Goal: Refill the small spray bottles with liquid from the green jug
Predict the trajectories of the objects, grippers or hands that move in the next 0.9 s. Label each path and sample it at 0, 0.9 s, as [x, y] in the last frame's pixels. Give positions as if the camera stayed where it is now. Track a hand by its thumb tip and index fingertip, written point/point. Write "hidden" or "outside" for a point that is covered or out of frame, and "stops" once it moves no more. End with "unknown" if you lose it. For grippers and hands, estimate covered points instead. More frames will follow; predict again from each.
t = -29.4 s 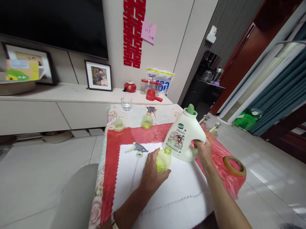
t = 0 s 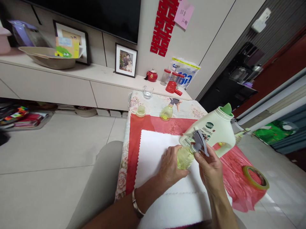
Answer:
right hand: [195, 153]/[200, 138] [193, 153]/[215, 144]

